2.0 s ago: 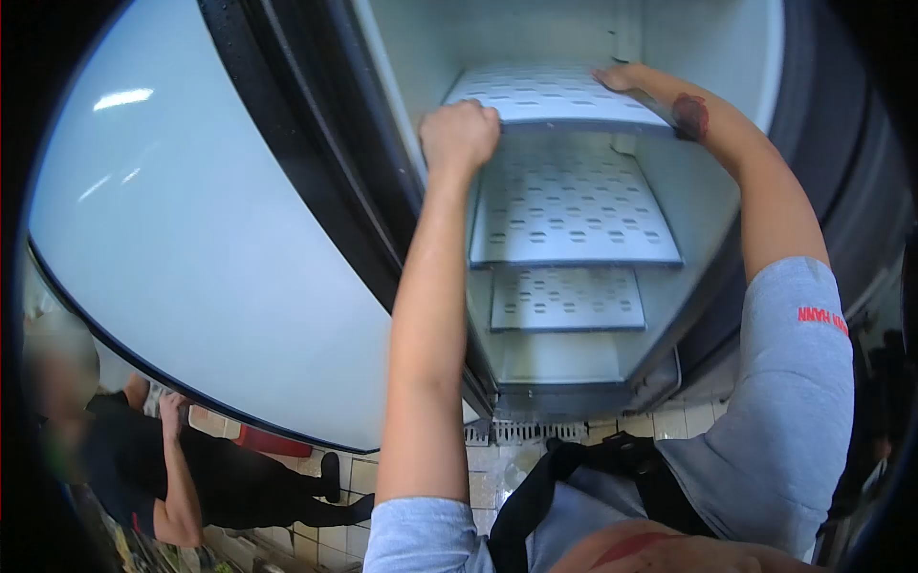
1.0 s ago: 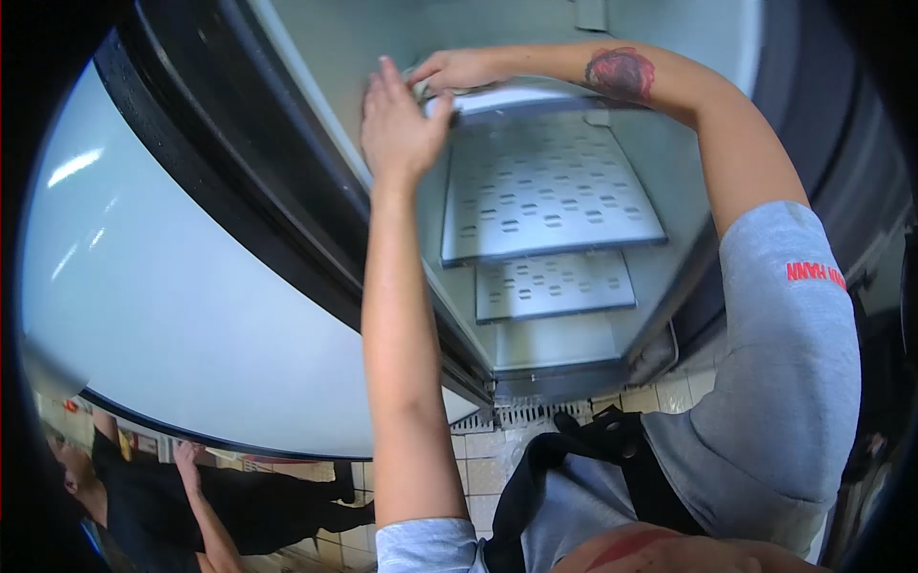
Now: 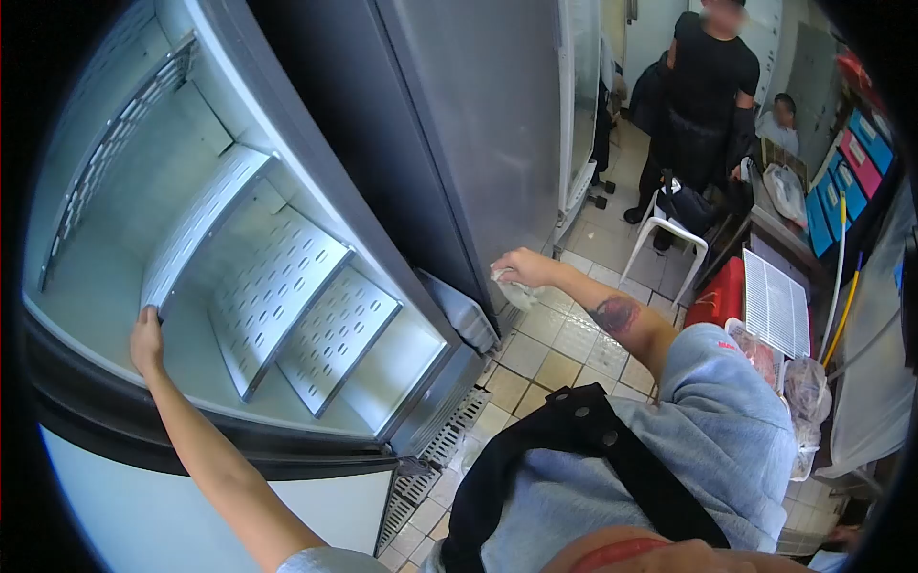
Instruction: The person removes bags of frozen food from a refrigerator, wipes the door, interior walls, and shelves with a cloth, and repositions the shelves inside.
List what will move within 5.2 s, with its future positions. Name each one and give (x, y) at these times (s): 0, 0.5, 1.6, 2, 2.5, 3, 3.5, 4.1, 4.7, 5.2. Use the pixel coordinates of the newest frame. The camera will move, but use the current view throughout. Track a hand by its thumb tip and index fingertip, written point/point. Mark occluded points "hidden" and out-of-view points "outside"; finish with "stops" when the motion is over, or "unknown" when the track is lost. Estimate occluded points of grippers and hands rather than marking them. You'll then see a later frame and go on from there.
pale wiping cloth: (514, 288) (543, 308) (522, 351) (438, 459) (421, 471) (413, 440) (416, 439) (396, 461) (360, 446) (347, 466)
left hand: (147, 308)/(146, 307) (173, 359)/(165, 367) unknown
right hand: (501, 277)/(492, 271) (554, 267)/(546, 264) (513, 344)/(506, 335) (430, 419)/(417, 408) (433, 413)/(420, 379) (434, 452)/(430, 430) (419, 440)/(404, 443) (367, 459)/(349, 459) (333, 438)/(332, 443) (328, 453)/(328, 449)

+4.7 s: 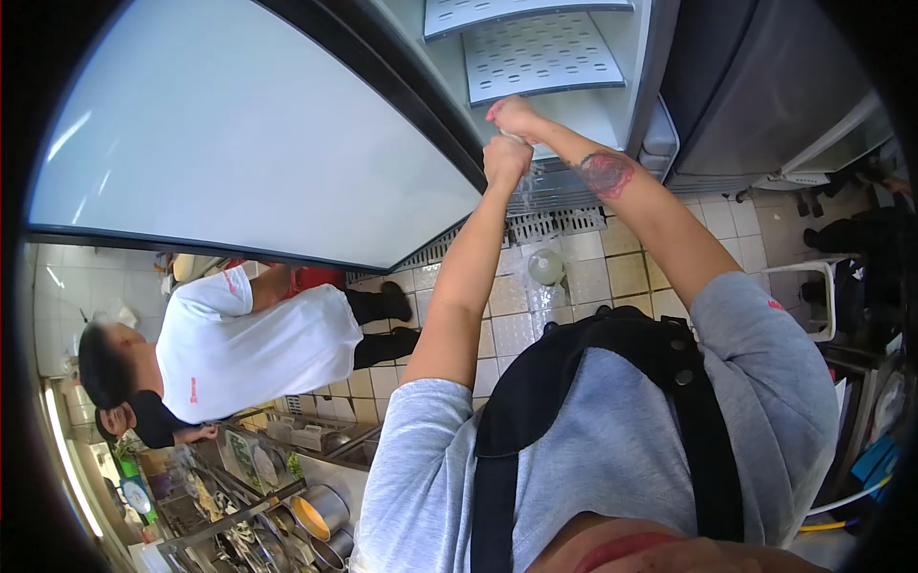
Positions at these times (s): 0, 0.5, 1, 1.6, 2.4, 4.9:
pale wiping cloth: (512, 138) (486, 143) (510, 155) (641, 185) (618, 226) outside
left hand: (523, 148)/(515, 151) (494, 150)/(479, 135) (526, 155)/(524, 145) (449, 255)/(447, 240) (611, 212)/(610, 201) (471, 336)/(473, 334)
right hand: (493, 114)/(486, 120) (477, 122)/(478, 121) (483, 129)/(488, 125) (632, 147)/(645, 150) (636, 213)/(636, 208) outside

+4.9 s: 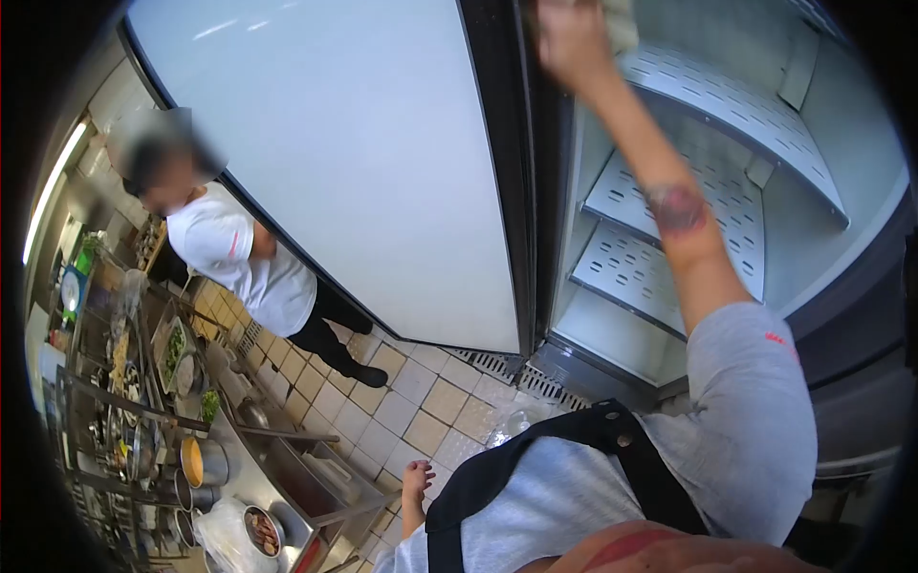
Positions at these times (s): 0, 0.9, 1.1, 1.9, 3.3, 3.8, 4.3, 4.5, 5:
pale wiping cloth: (614, 26) hidden hidden (561, 197) (538, 321) outside (513, 69) (515, 132) (739, 262)

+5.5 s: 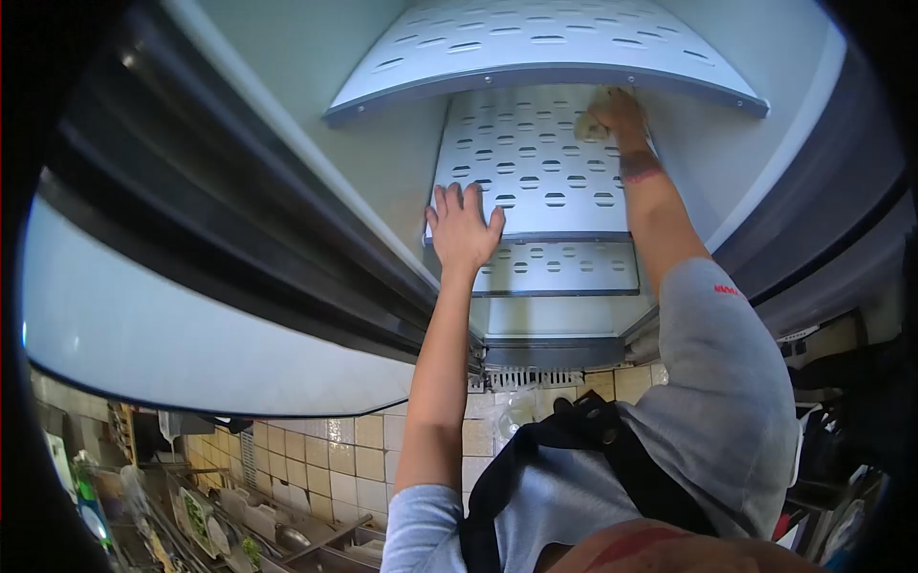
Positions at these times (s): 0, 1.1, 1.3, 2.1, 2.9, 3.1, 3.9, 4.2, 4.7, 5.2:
pale wiping cloth: (595, 120) (456, 126) (483, 187) (610, 278) (609, 213) (583, 180) (495, 224) (507, 293) (605, 295) (643, 80)
left hand: (497, 211)/(473, 185) (494, 207)/(455, 166) (498, 210)/(448, 169) (501, 402)/(491, 387) (508, 276)/(493, 267) (514, 275)/(493, 264) (520, 275)/(482, 257) (553, 366)/(529, 355) (519, 512)/(506, 511) (515, 501)/(508, 502)
right hand: (594, 108)/(612, 90) (457, 140)/(449, 131) (477, 204)/(463, 199) (606, 279)/(619, 259) (590, 209)/(613, 200) (569, 189)/(587, 175) (481, 249)/(473, 229) (506, 306)/(493, 300) (600, 293)/(595, 288) (661, 53)/outside

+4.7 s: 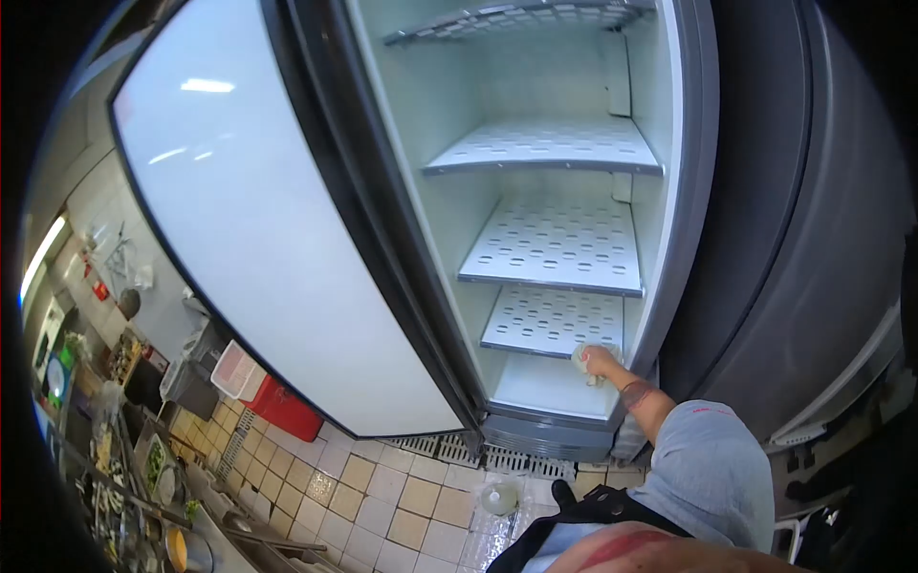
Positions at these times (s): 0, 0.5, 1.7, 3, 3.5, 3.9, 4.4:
pale wiping cloth: (591, 361) (536, 151) (526, 56) (511, 62) (504, 88) (575, 52) (579, 72)
left hand: (472, 557)/(459, 555) (471, 540)/(464, 542) (485, 155)/(478, 153) stops
right hand: (587, 358)/(584, 355) (540, 139)/(536, 117) (506, 47)/(514, 34) (505, 39)/(516, 27) (497, 45)/(507, 31) (567, 40)/(581, 33) (572, 45)/(586, 37)

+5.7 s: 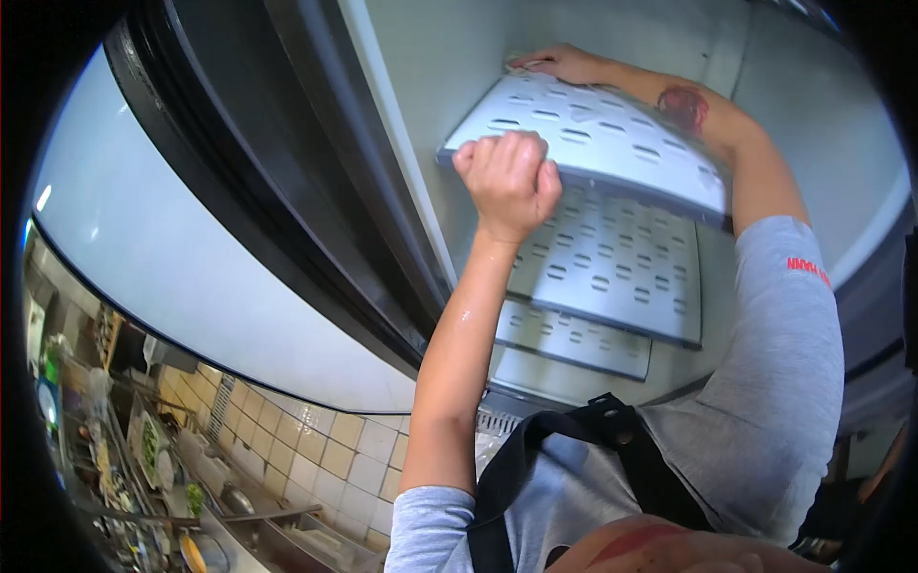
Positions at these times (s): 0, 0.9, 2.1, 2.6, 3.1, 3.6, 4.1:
pale wiping cloth: (531, 66) hidden (644, 270) (668, 203) (545, 188) (529, 327) (622, 323)

